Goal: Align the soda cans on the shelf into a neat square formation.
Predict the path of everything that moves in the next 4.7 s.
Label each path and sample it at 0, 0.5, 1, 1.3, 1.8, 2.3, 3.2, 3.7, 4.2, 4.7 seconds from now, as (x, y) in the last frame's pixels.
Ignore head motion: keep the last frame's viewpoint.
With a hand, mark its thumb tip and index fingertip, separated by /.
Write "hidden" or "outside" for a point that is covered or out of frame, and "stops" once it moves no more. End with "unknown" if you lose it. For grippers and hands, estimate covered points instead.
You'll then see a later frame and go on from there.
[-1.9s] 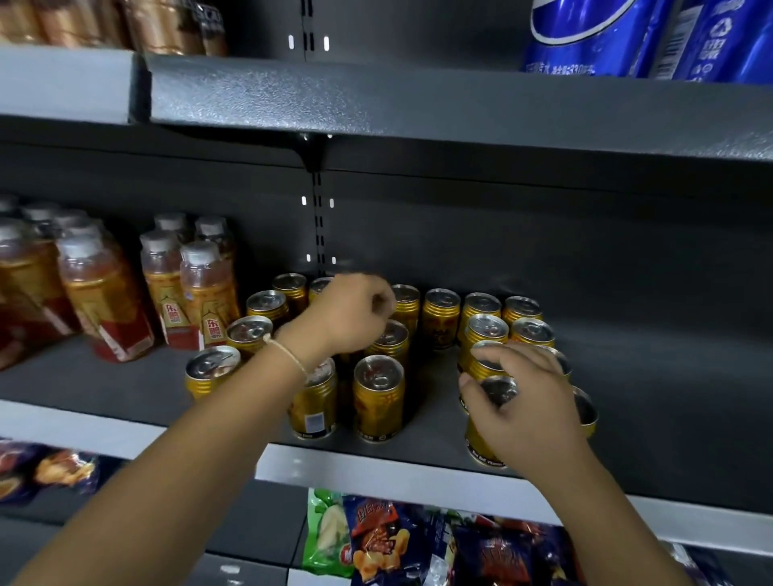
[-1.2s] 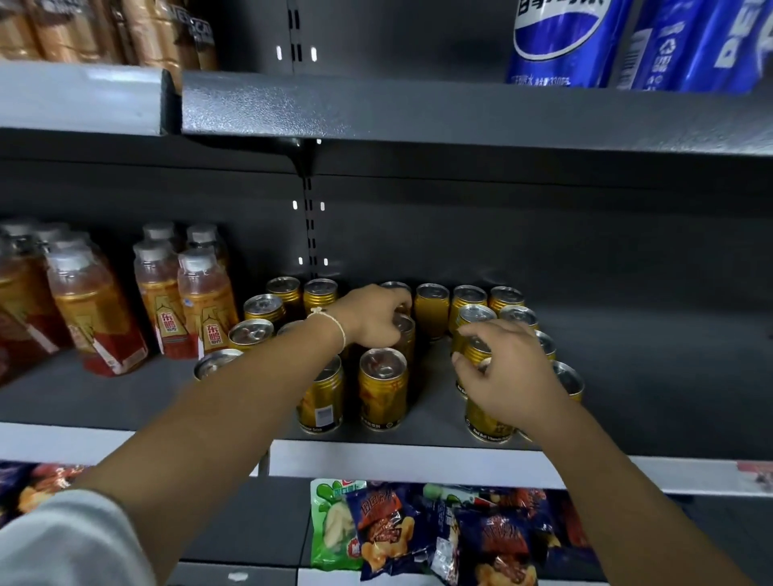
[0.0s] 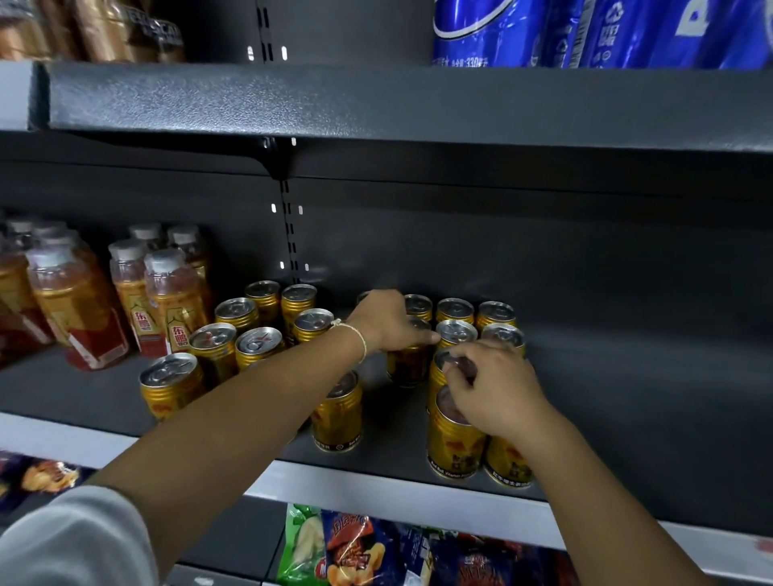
gold soda can: (408, 359) (400, 338) stops
gold soda can: (337, 413) (337, 413) (338, 413) (375, 408) (396, 390) (404, 379) (405, 378) (397, 371) stops
gold soda can: (250, 409) (250, 409) (250, 409) (250, 409) (250, 409) (250, 409) (250, 409) (258, 423) (256, 412) (292, 414)
left hand: (439, 334)/(396, 334) (393, 320)/(383, 311) (356, 409)/(379, 360) (401, 397)/(406, 349) (405, 399)/(394, 333) (418, 402)/(390, 354) (411, 416)/(388, 353) (330, 366)/(320, 350) (293, 387)/(279, 353) (329, 406)/(293, 348)
right hand: (448, 362)/(446, 349) (447, 364)/(447, 351) (450, 364)/(447, 354) (449, 363)/(445, 353) (449, 361)/(446, 356) (448, 362)/(446, 354) (454, 363)/(445, 361) (447, 362)/(439, 355) (366, 372)/(365, 358) (377, 376)/(368, 343)

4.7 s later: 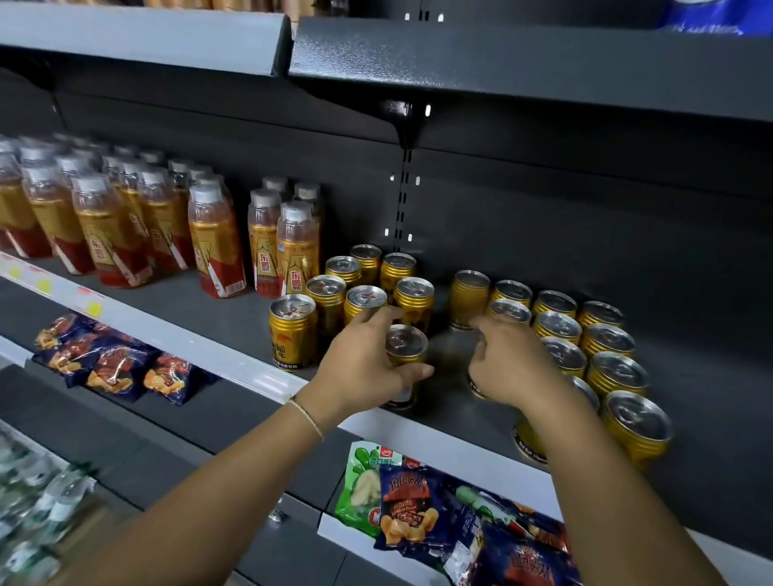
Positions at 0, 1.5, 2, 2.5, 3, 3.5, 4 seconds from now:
gold soda can: (405, 365) (496, 397) (496, 397) (493, 405) stops
gold soda can: (413, 301) (413, 301) (413, 301) (416, 292) (404, 307) (406, 308) (444, 314)
left hand: (432, 366)/(401, 308) (502, 443)/(483, 371) (496, 432)/(482, 372) (432, 312)/(437, 307) (421, 286)/(414, 278) (419, 304)/(416, 285) (450, 318)/(462, 267)
right hand: (477, 350)/(469, 317) (555, 354)/(528, 326) (553, 354)/(527, 329) (509, 314)/(489, 290) (471, 305)/(460, 288) (498, 315)/(487, 297) (510, 322)/(498, 299)

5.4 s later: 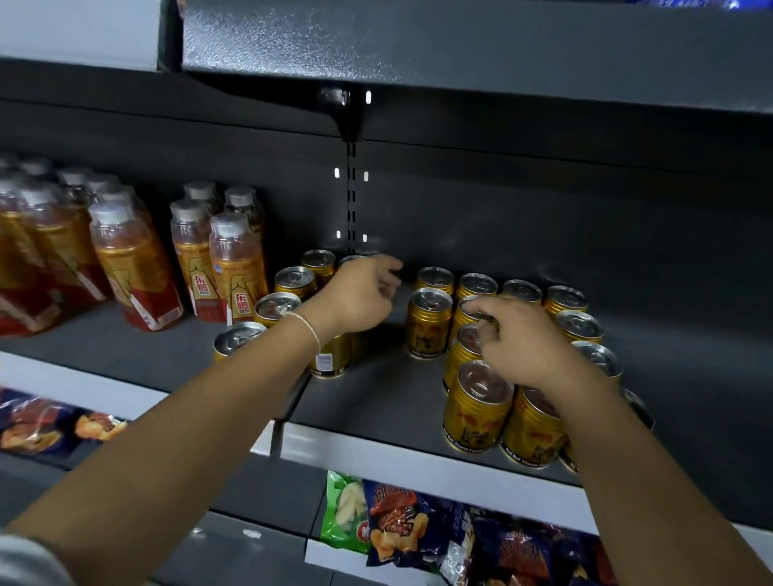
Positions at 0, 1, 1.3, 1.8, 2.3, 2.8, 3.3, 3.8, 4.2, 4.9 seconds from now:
gold soda can: (330, 356) (357, 354) (389, 356) (400, 355) (417, 356) (422, 352) (415, 343) stops
gold soda can: (239, 342) (239, 342) (239, 342) (239, 342) (239, 342) (239, 342) (239, 342) (231, 368) (238, 365) (371, 388)
left hand: (378, 304)/(397, 265) (375, 346)/(381, 303) (420, 338)/(411, 301) (395, 384)/(399, 328) (421, 384)/(412, 335) (425, 381)/(415, 336) (381, 353)/(392, 302) (232, 338)/(255, 282) (239, 400)/(250, 361) (367, 418)/(363, 374)
right hand: (481, 319)/(462, 297) (448, 336)/(431, 315) (471, 337)/(456, 315) (477, 339)/(462, 320) (478, 340)/(461, 324) (478, 339)/(462, 323) (477, 333)/(457, 318) (323, 318)/(315, 299) (228, 356)/(251, 328) (358, 386)/(378, 345)

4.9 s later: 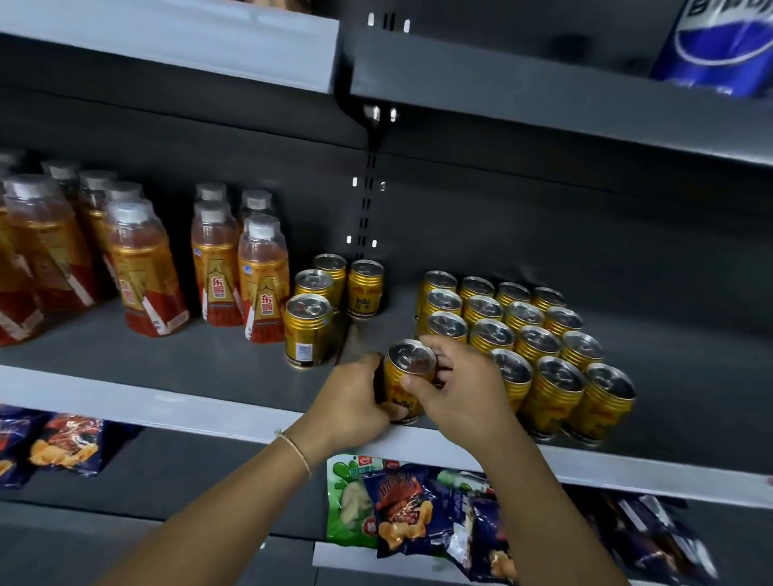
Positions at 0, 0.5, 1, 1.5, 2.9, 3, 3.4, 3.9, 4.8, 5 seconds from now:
gold soda can: (408, 378) (447, 386) (450, 384) (453, 380) (444, 379) stops
gold soda can: (365, 288) (365, 288) (365, 288) (365, 288) (367, 283) (372, 286) (390, 294) (392, 293) (394, 280) (394, 280)
gold soda can: (307, 330) (307, 330) (307, 330) (307, 330) (307, 330) (307, 330) (307, 330) (307, 330) (307, 330) (290, 320)
left hand: (403, 407)/(393, 368) (448, 415)/(431, 371) (450, 409)/(435, 373) (447, 408)/(436, 373) (347, 294)/(344, 279) (346, 295)/(344, 285) (350, 296)/(345, 285) (347, 297)/(345, 285) (286, 356)/(292, 339) (295, 355)/(296, 337)
right hand: (402, 376)/(414, 339) (499, 340)/(484, 321) (492, 346)/(479, 330) (493, 345)/(479, 327) (354, 278)/(367, 276) (360, 282)/(374, 271) (378, 282)/(392, 263) (380, 283)/(395, 264) (341, 306)/(338, 293) (321, 311)/(324, 303)

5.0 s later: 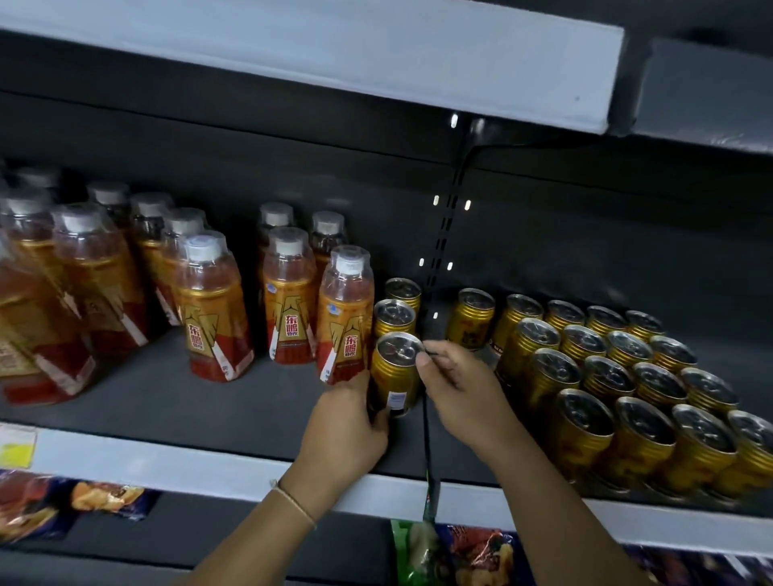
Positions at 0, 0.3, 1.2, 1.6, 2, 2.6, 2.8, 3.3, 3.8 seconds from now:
gold soda can: (395, 373) (407, 375) (481, 370) (500, 355) (503, 351) (509, 347) stops
gold soda can: (394, 318) (394, 318) (394, 318) (394, 318) (394, 318) (386, 312) (385, 319) (384, 334) (435, 370)
left hand: (387, 405)/(385, 382) (389, 401)/(388, 366) (480, 391)/(453, 354) (494, 377)/(465, 341) (493, 373)/(463, 334) (423, 332)/(425, 318) (420, 338)/(415, 289) (413, 340)/(408, 296) (456, 365)/(450, 321)
right hand: (418, 355)/(415, 342) (432, 361)/(431, 341) (559, 353)/(540, 328) (554, 363)/(537, 333) (552, 363)/(535, 335) (554, 361)/(536, 339) (555, 361)/(539, 337) stops

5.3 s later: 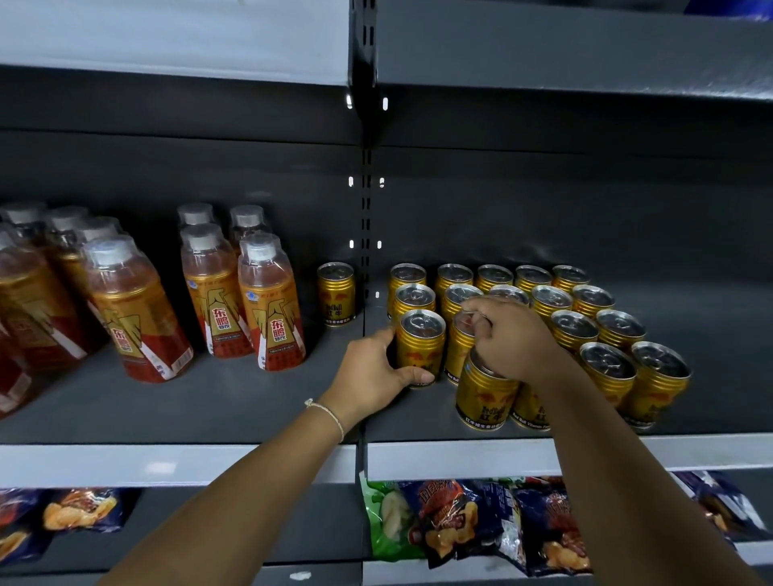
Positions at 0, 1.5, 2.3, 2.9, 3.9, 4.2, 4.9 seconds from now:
gold soda can: (337, 294) (340, 285) (371, 346) (421, 384) (431, 383) stops
left hand: (432, 372)/(411, 329) (360, 304)/(316, 267) (401, 356)/(361, 325) (455, 392)/(407, 351) (456, 419)/(412, 367) (451, 417)/(417, 373) (452, 427)/(400, 354)

